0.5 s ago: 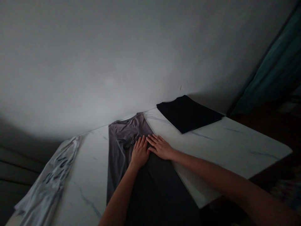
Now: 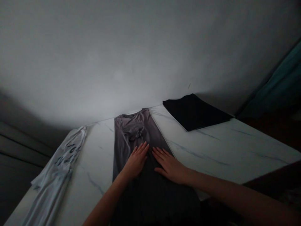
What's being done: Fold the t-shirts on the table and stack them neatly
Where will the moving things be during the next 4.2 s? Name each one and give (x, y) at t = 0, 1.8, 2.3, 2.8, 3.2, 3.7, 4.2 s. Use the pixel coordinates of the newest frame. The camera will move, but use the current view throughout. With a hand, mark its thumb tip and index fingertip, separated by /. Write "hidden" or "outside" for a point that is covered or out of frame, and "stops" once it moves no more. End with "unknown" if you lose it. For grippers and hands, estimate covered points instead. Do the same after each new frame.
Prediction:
grey t-shirt: (143, 164) (144, 167) (138, 153) (136, 135) stops
right hand: (153, 172)/(150, 154) (196, 215)/(194, 209) (176, 141)/(167, 140) (144, 116)/(143, 115) (146, 118)/(147, 116) (144, 113)/(142, 113) (145, 110)/(146, 111)

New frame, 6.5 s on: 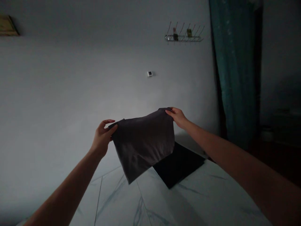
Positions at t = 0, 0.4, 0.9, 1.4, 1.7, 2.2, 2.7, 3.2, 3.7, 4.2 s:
grey t-shirt: (143, 141) (174, 158) (173, 165) (174, 166) (173, 163) (171, 160) (170, 162) stops
left hand: (119, 126)/(113, 123) (149, 135)/(144, 136) (148, 147)/(146, 147) (151, 153)/(149, 156) (163, 165)/(160, 169) (172, 177)/(165, 177) (166, 163)/(162, 160) (173, 161)/(168, 155) (158, 153)/(157, 149) (165, 156)/(162, 151)
right hand: (164, 111)/(164, 111) (170, 122)/(171, 124) (167, 136)/(168, 138) (173, 142)/(177, 144) (185, 150)/(190, 153) (193, 152)/(194, 154) (181, 153)/(179, 149) (171, 154)/(170, 149) (165, 148)/(163, 144) (165, 149)/(164, 146)

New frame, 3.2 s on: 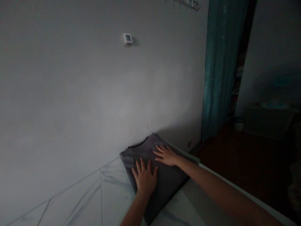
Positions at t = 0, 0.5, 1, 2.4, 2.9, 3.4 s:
left hand: (157, 169)/(150, 160) (138, 157)/(138, 150) (147, 162)/(143, 154) unknown
right hand: (155, 158)/(153, 150) (148, 148)/(146, 142) (147, 151)/(147, 146) unknown

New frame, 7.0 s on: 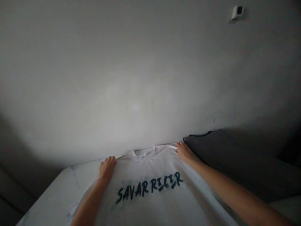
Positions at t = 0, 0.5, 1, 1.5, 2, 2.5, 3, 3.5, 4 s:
white t-shirt with lettering: (150, 191) (153, 213) (154, 215) (154, 208) (152, 202) (154, 197) (156, 191) (156, 191) (157, 203)
left hand: (114, 163)/(114, 162) (80, 208)/(73, 208) (72, 187)/(71, 187) (69, 179)/(73, 177) (135, 169)/(135, 159) (125, 160)/(124, 159) (132, 152)/(131, 152) (132, 153)/(132, 151) (133, 173)/(132, 162)
right hand: (178, 149)/(177, 148) (209, 179)/(207, 176) (219, 153)/(215, 155) (222, 153)/(217, 155) (149, 167)/(146, 158) (158, 154)/(159, 148) (155, 147)/(155, 146) (155, 145)/(155, 144) (163, 163)/(163, 154)

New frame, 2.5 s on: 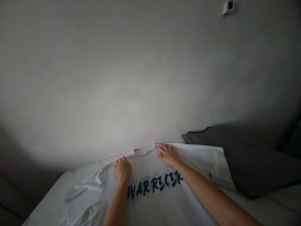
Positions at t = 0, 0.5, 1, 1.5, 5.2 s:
white t-shirt with lettering: (155, 195) (158, 189) (158, 191) (152, 206) (152, 206)
left hand: (125, 160)/(124, 159) (132, 152)/(131, 152) (132, 152)/(132, 151) (134, 172)/(132, 162) outside
right hand: (158, 152)/(158, 146) (155, 145)/(155, 144) (154, 143)/(154, 143) (163, 161)/(163, 152) outside/(183, 213)

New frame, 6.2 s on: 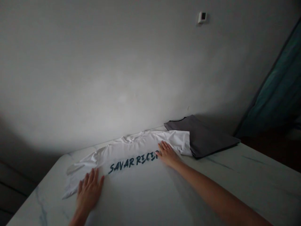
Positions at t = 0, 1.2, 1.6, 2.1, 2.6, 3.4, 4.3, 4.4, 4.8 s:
right hand: (155, 152)/(156, 144) (147, 138)/(147, 133) (144, 137)/(143, 134) (141, 138)/(141, 133) (153, 138)/(155, 132) (156, 155)/(158, 147) (144, 211)/(143, 188) outside/(135, 204) (200, 225)/(195, 195)

